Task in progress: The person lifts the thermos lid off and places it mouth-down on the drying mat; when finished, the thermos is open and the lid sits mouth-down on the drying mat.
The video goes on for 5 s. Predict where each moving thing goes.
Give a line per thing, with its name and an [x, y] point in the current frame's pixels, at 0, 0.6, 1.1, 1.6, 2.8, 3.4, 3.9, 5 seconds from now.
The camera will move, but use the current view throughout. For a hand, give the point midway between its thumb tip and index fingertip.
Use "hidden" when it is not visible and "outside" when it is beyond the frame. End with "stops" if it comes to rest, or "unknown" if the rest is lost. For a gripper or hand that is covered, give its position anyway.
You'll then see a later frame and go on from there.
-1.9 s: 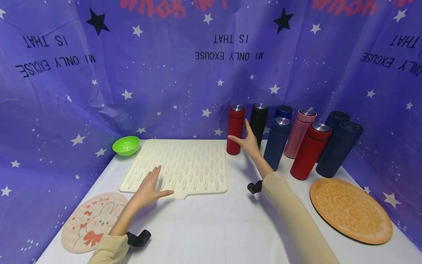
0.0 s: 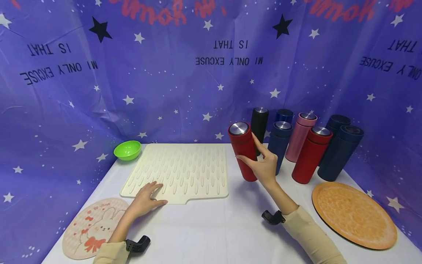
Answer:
red thermos body: [245, 156] [242, 155] [241, 157] [237, 167] [238, 186] stops
red thermos lid: [239, 132] [226, 143] [222, 145] [216, 158] [207, 185] [207, 178] stops
left hand: [162, 193] [162, 194] [162, 194] [179, 183] [207, 187] [208, 179] [211, 182] [212, 180]
right hand: [245, 145] [237, 155] [235, 159] [230, 169] [222, 188] stops

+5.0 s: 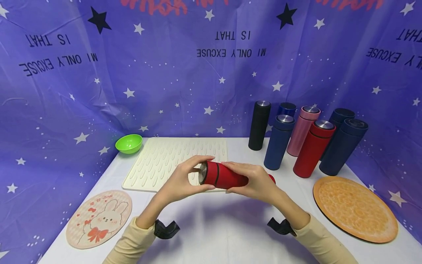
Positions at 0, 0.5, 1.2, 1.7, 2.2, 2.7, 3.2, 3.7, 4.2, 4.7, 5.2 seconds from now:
red thermos body: [240, 179] [241, 183] [242, 184] [241, 177] [242, 185] [238, 179] [239, 178] [239, 176] [238, 175] [236, 170] [237, 164]
red thermos lid: [209, 172] [210, 177] [210, 176] [209, 170] [210, 176] [207, 172] [210, 170] [210, 170] [207, 166] [194, 156] [173, 146]
left hand: [212, 174] [212, 181] [211, 177] [210, 170] [213, 177] [211, 173] [209, 172] [209, 172] [207, 167] [193, 156] [172, 146]
right hand: [223, 181] [224, 183] [226, 181] [224, 179] [225, 183] [223, 181] [225, 179] [225, 177] [226, 175] [229, 165] [233, 151]

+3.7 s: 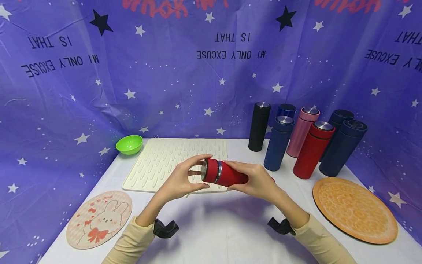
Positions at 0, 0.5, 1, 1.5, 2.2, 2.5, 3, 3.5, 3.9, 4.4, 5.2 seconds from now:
red thermos body: [239, 177] [238, 176] [236, 171] [237, 165] [235, 158] [236, 159] [235, 155] [236, 151] [238, 147] [238, 140] [239, 131]
red thermos lid: [210, 170] [207, 167] [194, 156] [173, 147] [160, 146] [157, 145] [156, 149] stops
left hand: [209, 173] [207, 168] [193, 156] [172, 147] [159, 144] [156, 143] [154, 147] [153, 148] [151, 148] [161, 155] [164, 172]
right hand: [225, 178] [225, 176] [228, 166] [233, 152] [235, 145] [236, 146] [238, 141] [239, 138] [240, 134] [242, 128] [241, 120]

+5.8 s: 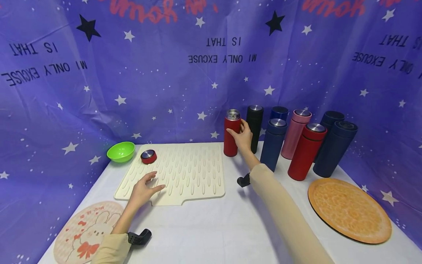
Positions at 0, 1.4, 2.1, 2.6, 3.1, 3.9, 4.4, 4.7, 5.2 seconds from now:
matte blue thermos body: [272, 148] [272, 148] [272, 148] [272, 148] [272, 150] [272, 147] [267, 145] [262, 148] [250, 158]
matte blue thermos lid: [277, 125] [277, 125] [277, 125] [277, 125] [278, 125] [277, 122] [270, 117] [259, 120] [233, 137]
right hand: [233, 123] [250, 142] [278, 131] [279, 135] [277, 140] [277, 137] [270, 134] [264, 137] [245, 151]

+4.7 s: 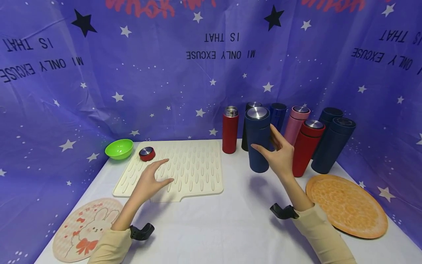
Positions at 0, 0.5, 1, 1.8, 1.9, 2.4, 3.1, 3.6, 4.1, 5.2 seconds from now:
matte blue thermos body: [258, 145] [246, 155] [232, 168] [235, 174] [236, 171] [235, 178] [236, 175] [236, 176] [236, 181] [235, 180]
matte blue thermos lid: [257, 117] [231, 134] [207, 160] [203, 168] [202, 166] [207, 172] [206, 170] [206, 170] [209, 176] [206, 175]
left hand: [169, 170] [191, 155] [205, 163] [204, 169] [204, 166] [209, 174] [210, 172] [210, 171] [211, 177] [212, 177]
right hand: [262, 134] [243, 148] [224, 168] [220, 173] [221, 172] [224, 177] [224, 176] [224, 176] [227, 179] [225, 179]

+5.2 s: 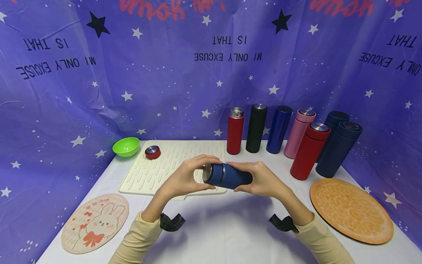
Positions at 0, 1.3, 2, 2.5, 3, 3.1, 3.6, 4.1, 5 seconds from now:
matte blue thermos body: [241, 177] [241, 173] [241, 171] [237, 169] [240, 164] [239, 163] [238, 157] [237, 151] [238, 150]
matte blue thermos lid: [212, 173] [212, 168] [210, 166] [206, 161] [196, 155] [194, 154] [183, 151] [177, 150] [177, 149]
left hand: [217, 176] [215, 170] [213, 167] [207, 163] [198, 156] [195, 155] [184, 152] [177, 149] [177, 148]
right hand: [230, 178] [229, 175] [229, 173] [231, 170] [235, 158] [236, 156] [240, 148] [239, 141] [241, 141]

